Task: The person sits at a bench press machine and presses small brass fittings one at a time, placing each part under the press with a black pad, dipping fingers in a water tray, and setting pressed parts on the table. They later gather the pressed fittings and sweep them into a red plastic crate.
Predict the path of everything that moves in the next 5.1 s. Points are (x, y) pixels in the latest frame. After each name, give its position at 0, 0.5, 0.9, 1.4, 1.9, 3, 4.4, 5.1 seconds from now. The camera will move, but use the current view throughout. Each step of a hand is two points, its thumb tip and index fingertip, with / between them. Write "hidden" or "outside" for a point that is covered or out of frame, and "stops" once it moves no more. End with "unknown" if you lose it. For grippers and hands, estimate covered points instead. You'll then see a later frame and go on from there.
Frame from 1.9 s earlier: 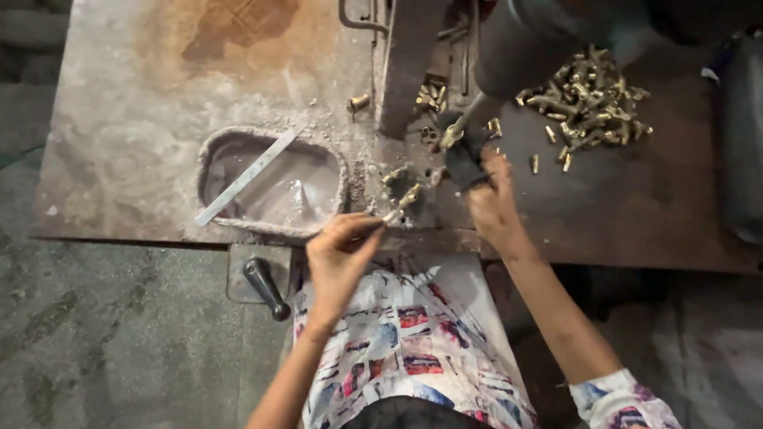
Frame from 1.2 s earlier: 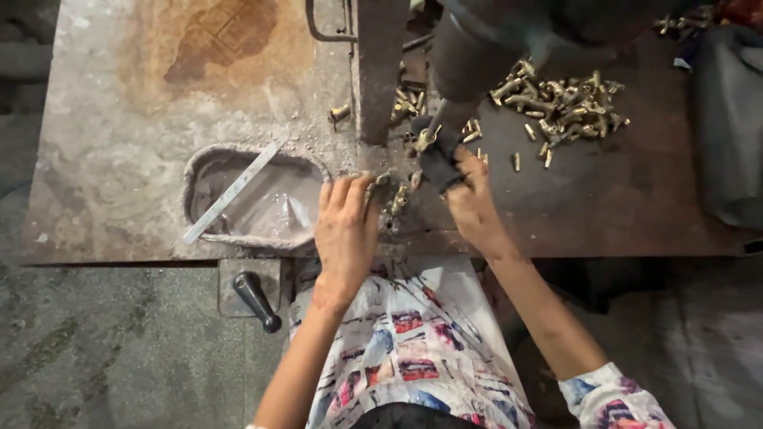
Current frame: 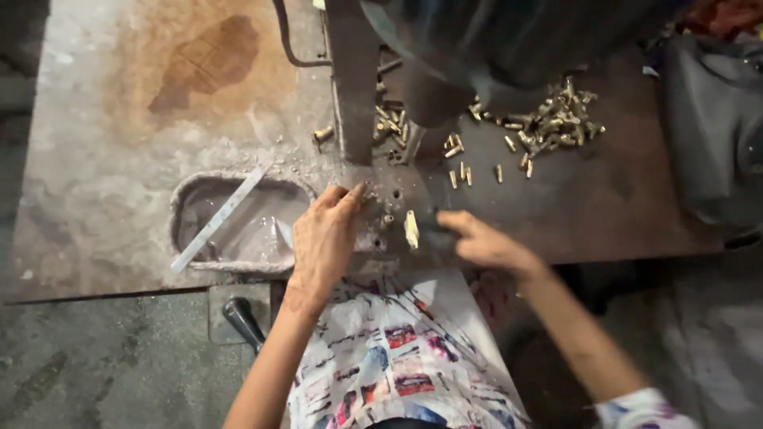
black pad: (435, 230) (404, 211) (418, 191) (414, 183) (396, 179) (407, 153) (427, 171) (418, 166)
brass valve fitting: (386, 220) (386, 220) (402, 172) (404, 158) (382, 157) (386, 150) (408, 157) (401, 149)
brass valve fitting: hidden hidden hidden hidden hidden (393, 224) (376, 212) (376, 212)
left hand: (358, 208)/(365, 185) (353, 220)/(349, 205) (403, 188)/(395, 161) (401, 184)/(375, 145) (473, 238)/(487, 209) (380, 249)/(400, 217) (298, 251)/(299, 241) (356, 242)/(351, 229)
right hand: (461, 249)/(437, 223) (429, 228)/(408, 220) (421, 210)/(408, 179) (414, 193)/(407, 168) (413, 199)/(412, 165) (432, 166)/(411, 135) (422, 188)/(409, 160) (424, 195)/(418, 161)

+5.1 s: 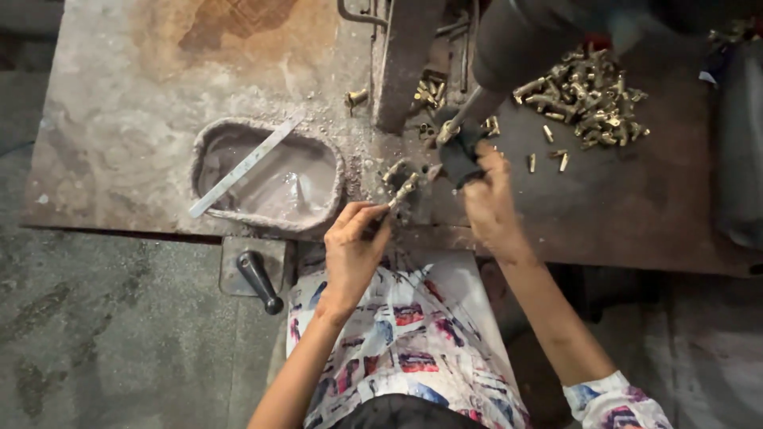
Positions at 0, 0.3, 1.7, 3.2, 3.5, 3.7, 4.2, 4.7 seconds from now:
black pad: (460, 153) (457, 156) (453, 171) (423, 195) (447, 186) (463, 164) (436, 168) (431, 163)
brass valve fitting: (448, 131) (446, 135) (437, 155) hidden hidden hidden hidden hidden
brass valve fitting: (407, 187) (407, 187) (407, 187) (410, 211) (436, 170) (453, 142) (424, 144) (412, 145)
left hand: (388, 221)/(385, 207) (405, 221)/(402, 210) (436, 179)/(458, 154) (404, 211)/(407, 189) (443, 187)/(441, 156) (460, 153)/(449, 120) (483, 222)/(489, 202) (470, 180)/(446, 164)
right hand: (462, 183)/(461, 148) (462, 186)/(463, 145) (456, 186)/(444, 158) (447, 219)/(429, 207) (454, 210)/(436, 178) (458, 177)/(448, 155) (452, 192)/(458, 160) (445, 188)/(442, 151)

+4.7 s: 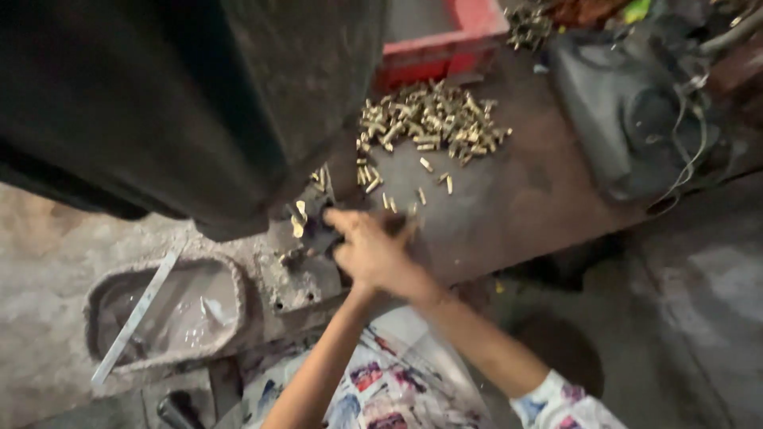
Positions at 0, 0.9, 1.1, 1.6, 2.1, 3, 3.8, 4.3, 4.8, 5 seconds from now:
black pad: (322, 229) (329, 200) (323, 200) (338, 225) (337, 235) (340, 216) (332, 235) (342, 233) (350, 230) (374, 286)
brass valve fitting: (298, 219) (303, 204) (298, 199) (319, 209) (319, 221) (319, 202) (310, 221) (320, 217) (331, 223) (384, 309)
left hand: (373, 224)/(344, 219) (383, 218)/(381, 208) (398, 212)/(399, 203) (237, 334)/(237, 317) (226, 327)/(225, 317) (293, 308)/(275, 310) (289, 308)/(282, 292) (280, 303)/(263, 281) (272, 261)/(275, 227) (292, 268)/(280, 243)
right hand: (344, 247)/(329, 213) (355, 204)/(321, 185) (357, 215)/(339, 209) (348, 248)/(337, 215) (342, 246)/(327, 223) (349, 230)/(337, 205) (335, 246)/(311, 233) (346, 237)/(324, 223) (366, 255)/(343, 241) (426, 286)/(397, 285)

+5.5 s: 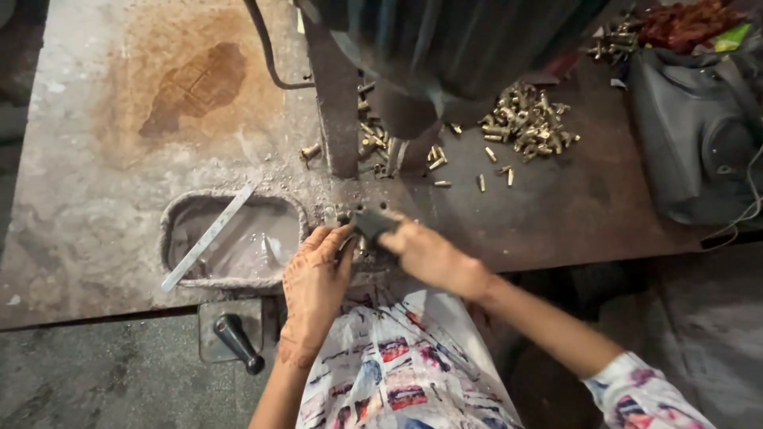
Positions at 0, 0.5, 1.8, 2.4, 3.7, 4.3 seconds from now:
black pad: (377, 226) (405, 194) (400, 163) (396, 161) (404, 193) (397, 190)
brass valve fitting: (361, 244) (389, 172) (376, 163) (374, 160) (392, 174) (384, 171)
brass valve fitting: hidden hidden (409, 256) hidden (368, 237) (368, 237)
small brass plug: hidden hidden hidden (417, 215) (272, 258) (346, 249)
left hand: (354, 244)/(351, 226) (389, 187)/(380, 163) (416, 265)/(419, 252) (353, 246)/(358, 208) (275, 262)/(276, 250) (354, 264)/(348, 251)
right hand: (404, 246)/(383, 239) (412, 211)/(408, 183) (422, 173)/(405, 148) (427, 176)/(401, 145) (413, 215)/(406, 180) (402, 207)/(381, 184)

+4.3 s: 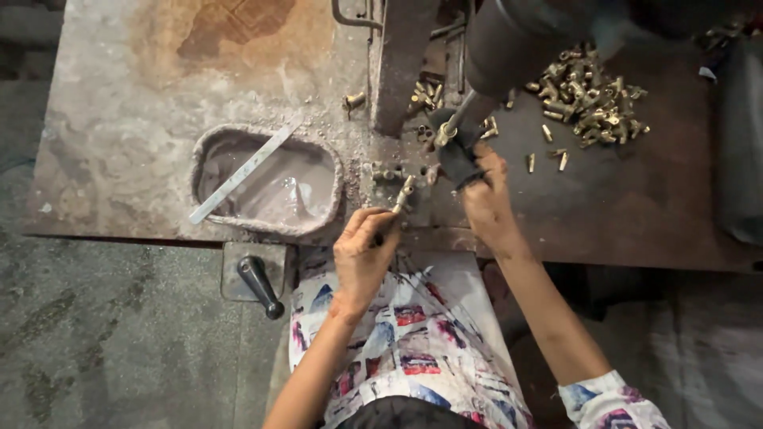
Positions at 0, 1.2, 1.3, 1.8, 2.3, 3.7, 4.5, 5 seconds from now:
black pad: (458, 155) (463, 159) (459, 160) (464, 164) (450, 187) (459, 170) (441, 164) (474, 131)
brass valve fitting: (446, 132) (449, 140) (443, 141) (452, 141) (436, 174) hidden hidden hidden
brass valve fitting: (405, 192) (405, 192) (405, 192) (405, 192) (405, 192) (453, 140) (425, 147) (447, 128)
brass valve fitting: hidden hidden hidden hidden hidden hidden (518, 92) (488, 238)
left hand: (396, 226)/(394, 212) (395, 213)/(388, 188) (394, 218)/(385, 190) (394, 216)/(385, 190) (405, 184)/(419, 151) (460, 149)/(442, 111) (512, 128)/(517, 108) (468, 249)/(468, 224)
right hand: (459, 174)/(442, 146) (459, 165)/(442, 146) (458, 177)/(443, 147) (466, 177)/(451, 146) (458, 203)/(449, 181) (462, 186)/(452, 157) (453, 188)/(454, 157) (485, 139)/(451, 124)

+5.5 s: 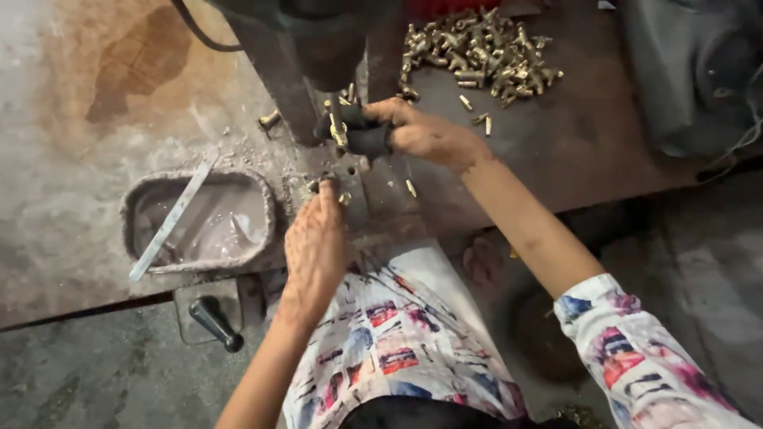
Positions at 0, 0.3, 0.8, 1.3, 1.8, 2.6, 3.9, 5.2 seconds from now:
black pad: (362, 131) (340, 141) (355, 157) (375, 157) (388, 157) (375, 160) (391, 200) (372, 170)
brass valve fitting: (337, 129) (311, 133) (334, 140) (348, 141) (363, 141) (349, 147) (366, 191) hidden
brass valve fitting: (345, 200) (323, 208) (323, 208) (323, 208) (323, 208) (323, 208) (323, 208) (343, 146)
small brass plug: (411, 187) hidden hidden hidden (268, 240) hidden hidden hidden
left hand: (333, 214)/(333, 186) (396, 207)/(393, 189) (390, 271)/(394, 253) (246, 255)/(249, 242) (276, 251)/(276, 237) (324, 207)/(313, 188) (323, 205)/(321, 186) (337, 168)/(313, 147)
right hand: (388, 146)/(355, 123) (369, 159)/(348, 125) (379, 179)/(375, 147) (385, 173)/(375, 141) (392, 182)/(392, 155) (371, 171)/(355, 159) (417, 216)/(402, 185) (374, 180)/(357, 167)

